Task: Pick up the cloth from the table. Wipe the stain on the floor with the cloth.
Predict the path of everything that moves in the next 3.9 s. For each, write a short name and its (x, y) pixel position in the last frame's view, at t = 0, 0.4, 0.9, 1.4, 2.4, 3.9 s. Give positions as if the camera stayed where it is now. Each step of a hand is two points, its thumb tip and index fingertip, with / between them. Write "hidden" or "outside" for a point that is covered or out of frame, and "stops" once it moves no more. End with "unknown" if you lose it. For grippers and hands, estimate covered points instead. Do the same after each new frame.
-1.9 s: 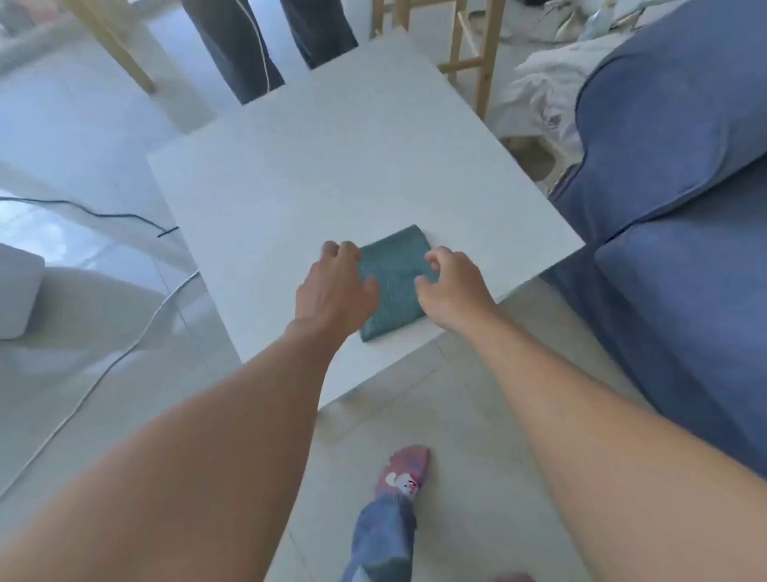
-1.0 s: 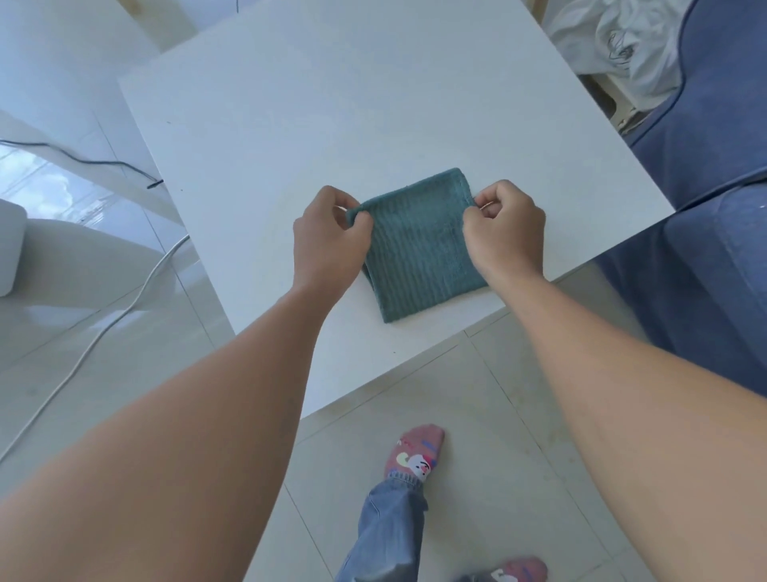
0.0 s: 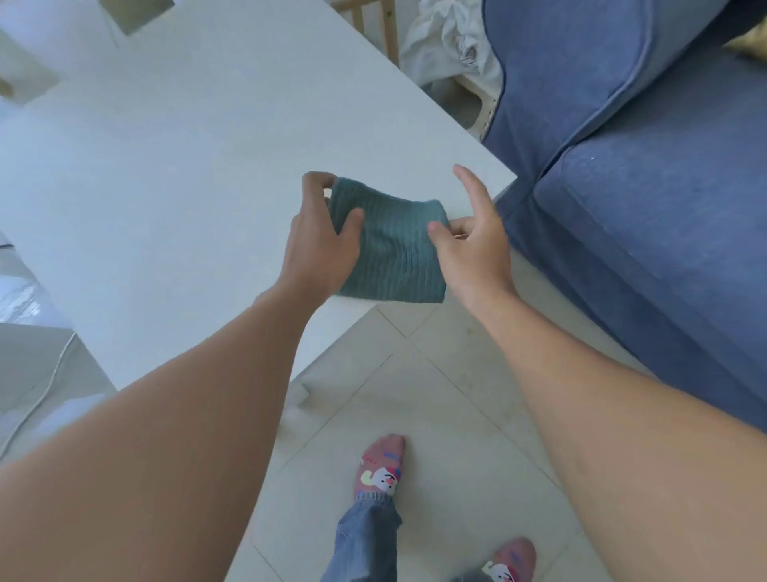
folded teal cloth: (391, 246) (559, 333) (578, 376) (610, 374) (581, 396) (575, 463)
left hand: (355, 204)/(341, 182) (541, 317)/(551, 285) (562, 365)/(579, 351) (599, 362)/(616, 348) (579, 361)/(589, 367) (560, 374)/(584, 352)
right hand: (438, 224)/(448, 173) (588, 333)/(597, 300) (598, 389)/(606, 367) (630, 394)/(643, 374) (602, 413)/(615, 394) (564, 453)/(592, 455)

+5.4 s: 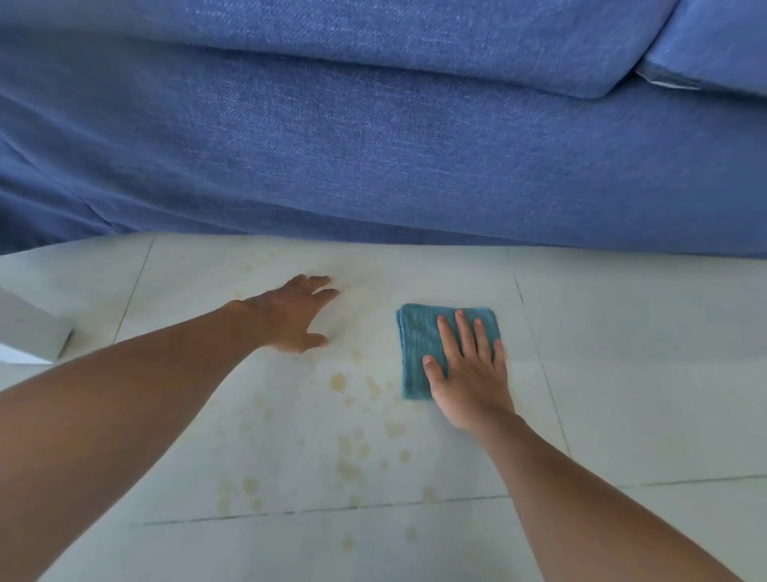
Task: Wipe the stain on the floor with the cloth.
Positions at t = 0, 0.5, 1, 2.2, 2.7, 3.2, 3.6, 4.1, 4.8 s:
folded teal cloth: (448, 352) (477, 479) (470, 448) (271, 266) (238, 309) (228, 411) (221, 399) (197, 379) (184, 475)
left hand: (325, 339)/(335, 285) (292, 352)/(307, 297) (261, 367)/(282, 310) (171, 404)/(194, 308) (158, 414)/(153, 322) (101, 470)/(134, 343) (71, 485)/(120, 351) (61, 476)/(102, 348) (95, 422)/(128, 349)
right hand: (431, 353)/(445, 314) (448, 492)/(473, 445) (443, 450)/(475, 405) (247, 270)/(260, 234) (211, 315)/(217, 274) (196, 424)/(202, 365) (184, 412)/(197, 353) (158, 391)/(170, 334) (142, 504)/(163, 427)

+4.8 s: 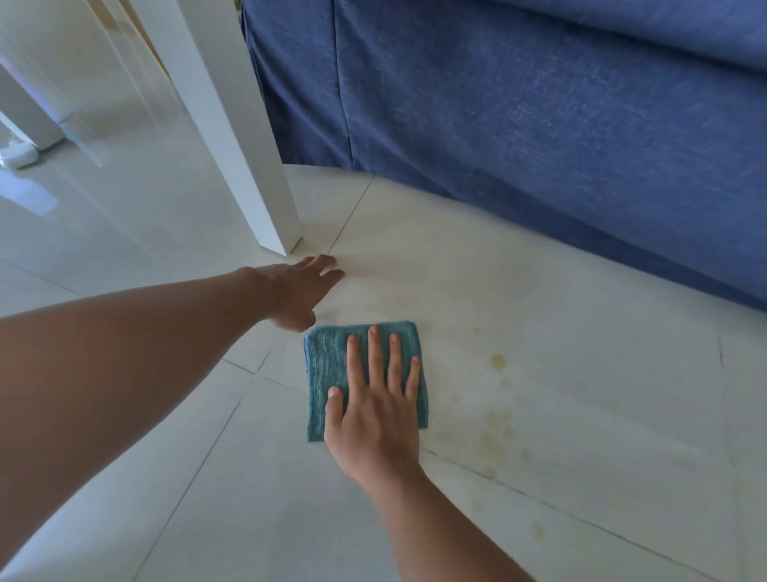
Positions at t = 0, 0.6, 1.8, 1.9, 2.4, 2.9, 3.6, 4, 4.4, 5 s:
folded teal cloth: (366, 380) (444, 496) (587, 365) (573, 347) (464, 302) (444, 360) (524, 467) (592, 485) (595, 410) (540, 369)
left hand: (309, 311)/(341, 265) (380, 343)/(405, 277) (363, 371)/(411, 279) (362, 376)/(410, 282) (352, 385)/(396, 280) (352, 386)/(394, 283) (353, 388)/(400, 287) (352, 376)/(417, 283) (358, 373)/(420, 281) (357, 371)/(418, 277)
right hand: (335, 387)/(358, 336) (409, 515)/(431, 445) (561, 356)/(594, 329) (548, 340)/(579, 313) (439, 296)/(464, 266) (417, 356)/(446, 320) (495, 468)/(521, 418) (562, 476)/(597, 438) (568, 400)/(601, 369) (513, 358)/(547, 329)

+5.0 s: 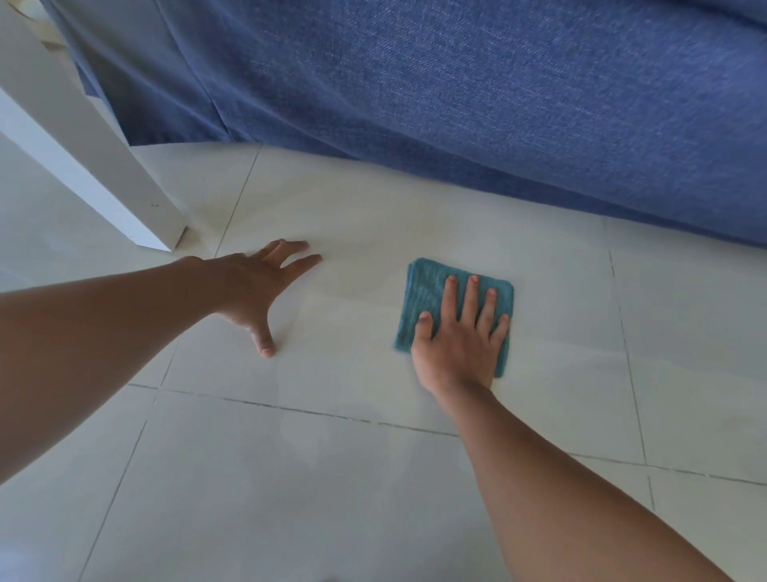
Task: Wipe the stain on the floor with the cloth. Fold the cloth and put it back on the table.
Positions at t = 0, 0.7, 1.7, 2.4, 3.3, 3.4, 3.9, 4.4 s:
folded teal cloth: (457, 316) (380, 379) (529, 309) (298, 274) (348, 349) (372, 347) (381, 347) (381, 339)
left hand: (271, 361)/(321, 249) (267, 364)/(318, 253) (291, 327)/(310, 229) (179, 371)/(196, 268) (280, 316)/(291, 272) (311, 310)/(321, 271) (344, 322)/(347, 288) (348, 295)/(338, 292)
right hand: (430, 311)/(458, 276) (348, 386)/(375, 336) (505, 302)/(537, 274) (265, 280)/(283, 237) (319, 353)/(339, 300) (345, 351)/(364, 300) (416, 310)/(423, 280) (424, 311)/(412, 306)

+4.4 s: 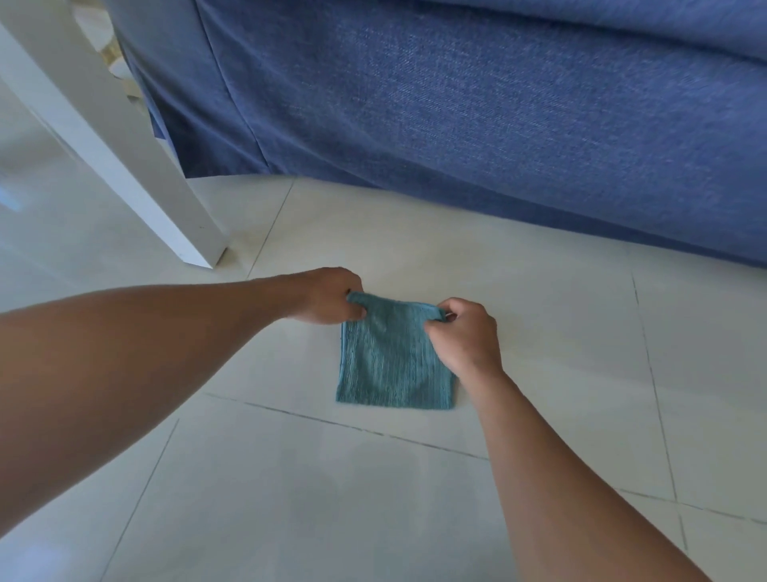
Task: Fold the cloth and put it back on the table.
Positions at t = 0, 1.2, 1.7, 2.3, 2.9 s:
folded teal cloth: (395, 353) (382, 338) (388, 331) (387, 282) outside
left hand: (365, 310)/(357, 308) (362, 316)/(350, 291) (381, 307)/(390, 268) (361, 281)/(382, 240) outside
right hand: (437, 327)/(426, 322) (435, 336)/(435, 337) (428, 319)/(439, 288) (422, 297)/(409, 269) outside

